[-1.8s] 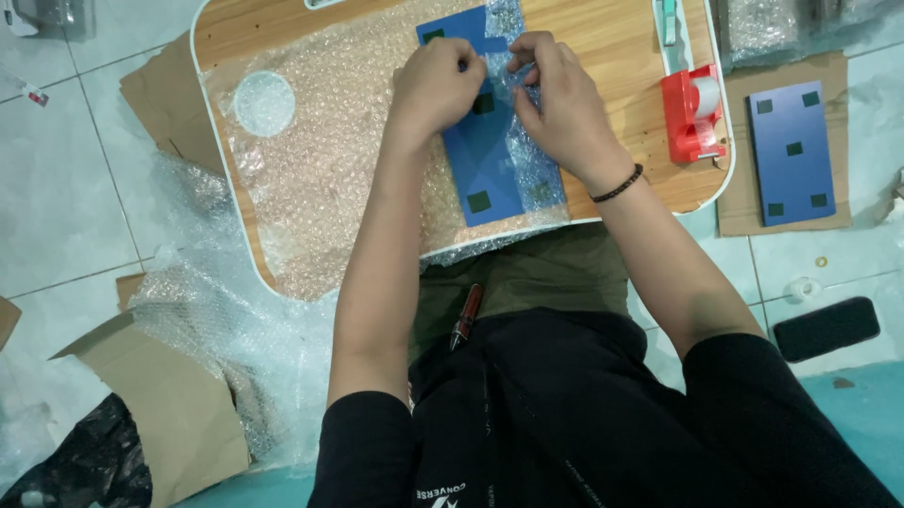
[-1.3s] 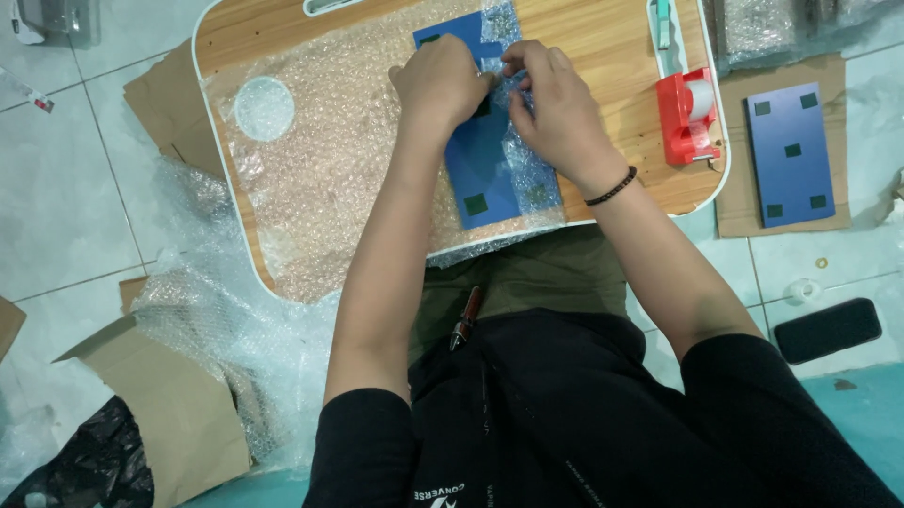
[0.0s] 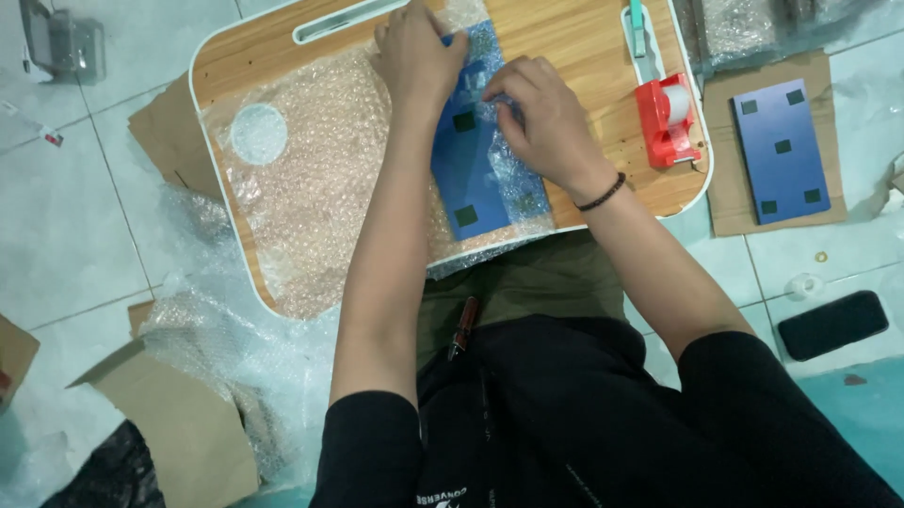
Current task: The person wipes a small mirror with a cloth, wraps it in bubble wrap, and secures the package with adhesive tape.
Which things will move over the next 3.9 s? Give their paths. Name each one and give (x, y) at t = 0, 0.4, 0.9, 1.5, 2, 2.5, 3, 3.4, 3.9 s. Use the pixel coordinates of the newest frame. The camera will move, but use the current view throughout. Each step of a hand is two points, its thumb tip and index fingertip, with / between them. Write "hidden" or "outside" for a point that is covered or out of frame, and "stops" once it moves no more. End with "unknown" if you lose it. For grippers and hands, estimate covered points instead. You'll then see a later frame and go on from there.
piece of clear tape: hidden hidden hidden (714, 148) (701, 155) (694, 162) (702, 158) stops
left hand: (455, 37)/(436, 41) (549, 64)/(569, 26) (633, 110)/(683, 96) (647, 89)/(684, 82) (649, 93)/(686, 81) (659, 93)/(695, 84) (649, 107)/(707, 71) (655, 99)/(704, 67) (651, 107)/(704, 71)
right hand: (502, 108)/(489, 100) (740, 120)/(729, 116) (709, 136)/(693, 160) (718, 149)/(707, 170) (698, 161)/(698, 179) (695, 167)/(693, 183) (709, 161)/(697, 176) (700, 158)/(703, 178) (716, 158)/(710, 173)

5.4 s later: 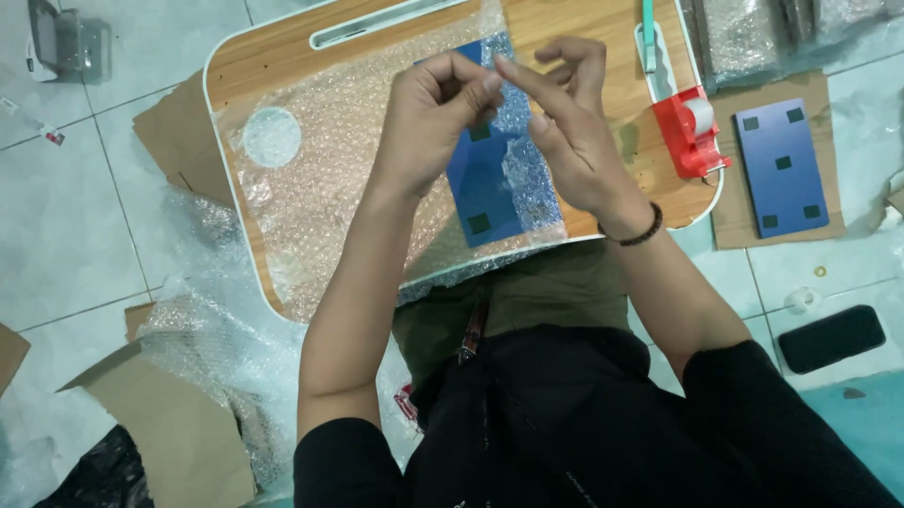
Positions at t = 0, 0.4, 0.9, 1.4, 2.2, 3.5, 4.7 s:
blue-backed rectangular mirror: (494, 137) (481, 134) (479, 134) (480, 135) (480, 139) (475, 133) (467, 151)
bubble wrap sheet: (379, 162) (374, 160) (373, 159) (373, 161) (375, 164) (398, 169) (496, 126)
piece of clear tape: (496, 73) (427, 76) (457, 44) (473, 52) (471, 58) (469, 60) hidden
left hand: (499, 81)/(494, 94) (417, 64)/(424, 70) (453, 42)/(454, 61) (466, 56)/(447, 71) (465, 61)/(434, 66) (299, 266)/(265, 281) (598, 122)/(590, 111)
right hand: (532, 116)/(499, 66) (499, 55)/(482, 38) (491, 68)/(479, 12) (490, 68)/(482, 11) (489, 59)/(486, 51) (488, 55)/(478, 45) (589, 149)/(565, 121)

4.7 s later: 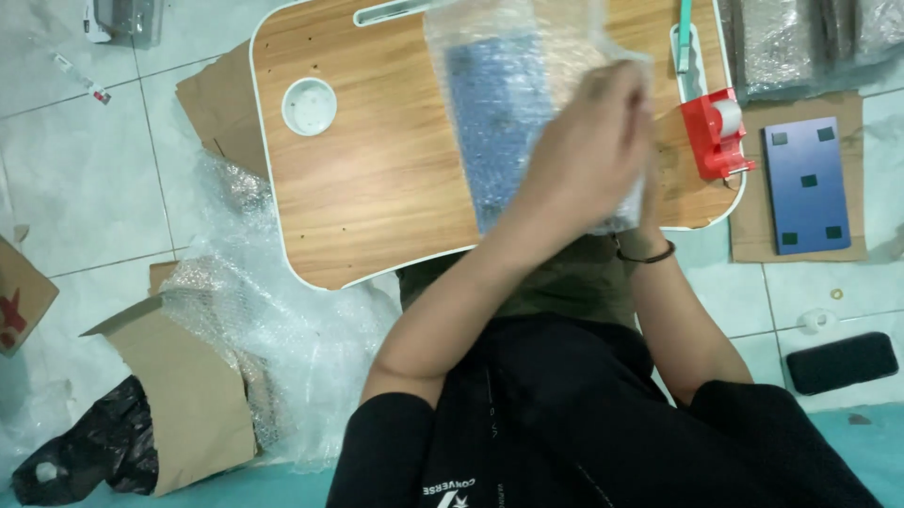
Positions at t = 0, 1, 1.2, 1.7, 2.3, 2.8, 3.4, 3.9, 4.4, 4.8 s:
blue-backed rectangular mirror: (504, 130) (519, 133) (516, 150) (486, 168) (495, 170) (487, 173) stops
bubble wrap sheet: (530, 113) (575, 120) (548, 112) (493, 116) (504, 120) (489, 123) (491, 130) (495, 132) (488, 132) (485, 136)
left hand: (639, 112)/(631, 101) (464, 73)/outside (429, 117)/(417, 66) (398, 157)/(368, 144) (399, 127)/(382, 128) (385, 140)/(367, 106) (387, 152)/(372, 157) (370, 136)/(372, 147) (377, 148)/(371, 152) (388, 154)/(380, 163)
right hand: (623, 142)/(600, 113) (675, 192)/(736, 134) (670, 151)/(722, 86) (625, 57)/(649, 26) (598, 120)/(648, 40) (585, 111)/(624, 37) (580, 116)/(623, 43) (591, 99)/(614, 47) (582, 104)/(599, 63) (571, 112)/(584, 85)

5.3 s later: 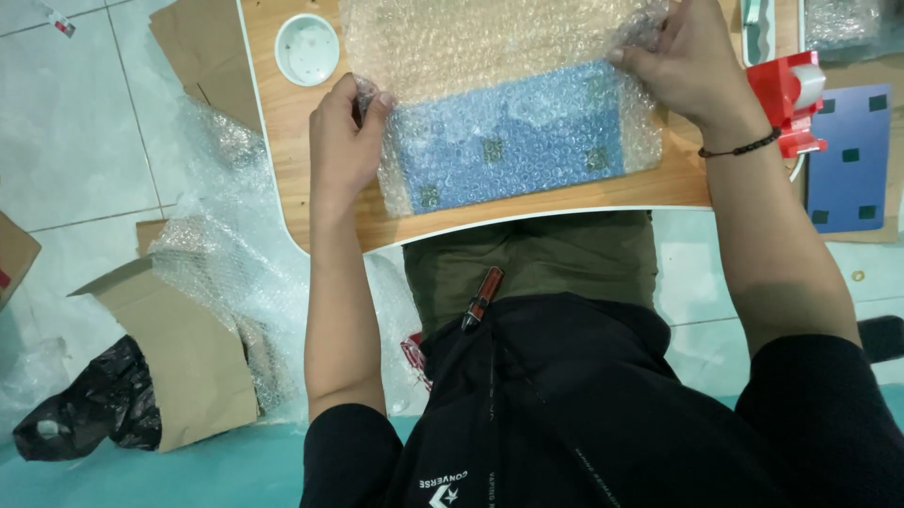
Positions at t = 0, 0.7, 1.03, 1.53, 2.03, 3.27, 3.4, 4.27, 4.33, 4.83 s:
blue-backed rectangular mirror: (508, 137) (505, 122) (516, 95) (496, 127) (488, 117) (485, 103) (499, 91) (550, 93) (549, 93) (543, 97)
bubble wrap sheet: (508, 92) (505, 97) (518, 67) (507, 123) (497, 114) (490, 113) (501, 108) (550, 93) (549, 93) (543, 97)
left hand: (385, 98)/(379, 111) (363, 98)/(362, 92) (381, 148)/(380, 145) (406, 183)/(392, 177) (379, 140)/(347, 110) unknown
right hand: (620, 55)/(622, 23) (654, 44)/(667, 16) (666, 94)/outside (624, 149)/(653, 52) (633, 89)/(668, 6) (547, 152)/(553, 135) (545, 157)/(553, 147) (487, 199)/(480, 184) (488, 212)/(478, 182) (775, 197)/(807, 181)

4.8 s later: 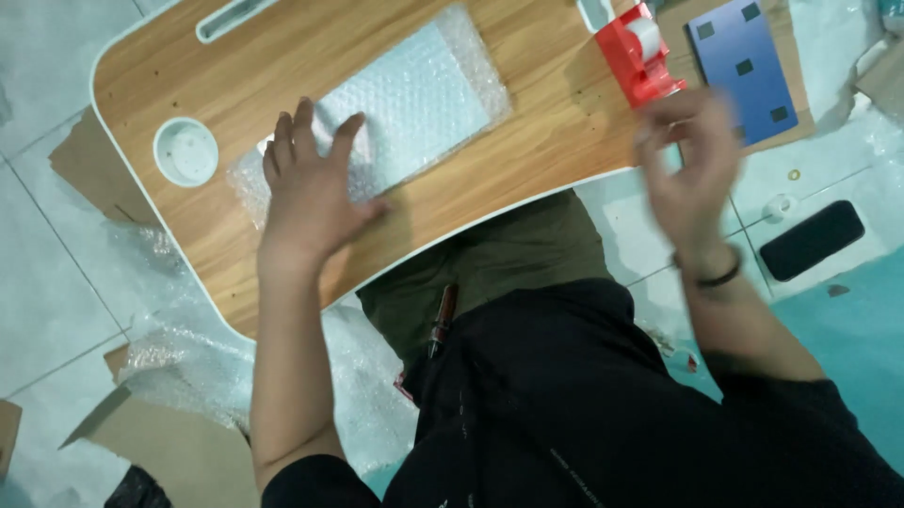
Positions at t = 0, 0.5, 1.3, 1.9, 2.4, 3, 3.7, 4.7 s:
blue-backed rectangular mirror: (374, 123) (353, 132) stops
bubble wrap sheet: (374, 123) (350, 134) stops
red tape dispenser: (640, 56) (659, 70) (644, 94) (647, 91) (651, 89) (645, 94) (652, 90) (642, 93)
piece of clear tape: hidden hidden (683, 94) (695, 110) (686, 117) (683, 121) (680, 114) hidden
left hand: (392, 208)/(356, 117) (600, 45)/outside (605, 55)/(641, 54) (599, 61)/(641, 47) (599, 62)/(643, 46) (606, 54)/(646, 53) (634, 52)/(656, 39) (613, 60)/(647, 49)
right hand: (624, 139)/(642, 116) (656, 120)/(702, 76) (692, 94)/(680, 120) (703, 115)/(692, 131) (696, 115)/(716, 124) (700, 122)/(685, 126) (680, 123)/(679, 122) (686, 87)/outside

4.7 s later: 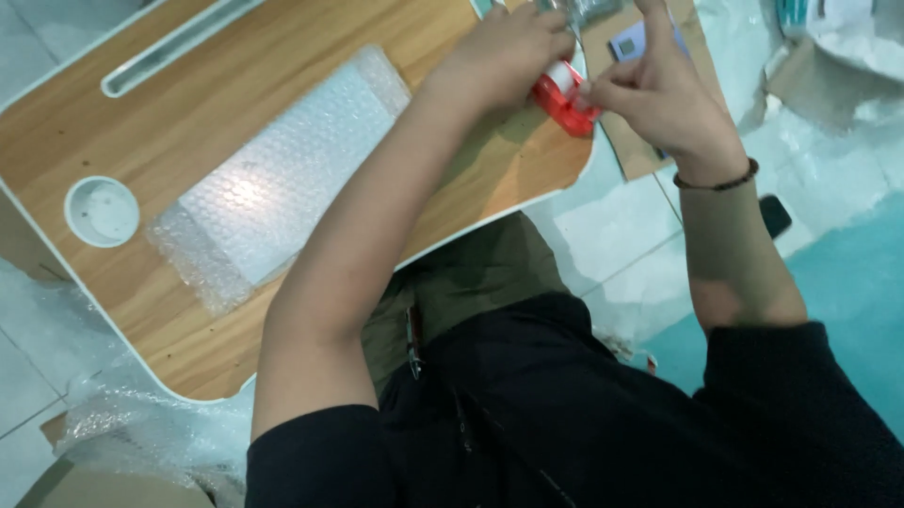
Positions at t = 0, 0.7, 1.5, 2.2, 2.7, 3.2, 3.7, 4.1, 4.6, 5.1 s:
red tape dispenser: (565, 99) (572, 98) (574, 100) (572, 98) (570, 90) (527, 77) stops
piece of clear tape: hidden hidden hidden hidden hidden hidden (404, 77) (398, 75) (391, 74) (384, 73)
left hand: (532, 71)/(561, 57) (521, 76)/(567, 48) (549, 64)/(565, 55) (547, 63)/(568, 51) (538, 67)/(574, 40) (336, 103)/(352, 55) (330, 225)/(316, 193) (341, 217)/(324, 195) (346, 224)/(330, 186) (383, 231)/(343, 196)
right hand: (600, 89)/outside (630, 116)/(685, 11) (602, 122)/(680, 19) (599, 116)/(679, 16) (654, 104)/(764, 27) (550, 128)/(659, 61) (396, 171)/(416, 77) (397, 151)/(413, 58) (395, 141)/(417, 51) (391, 161)/(388, 61)

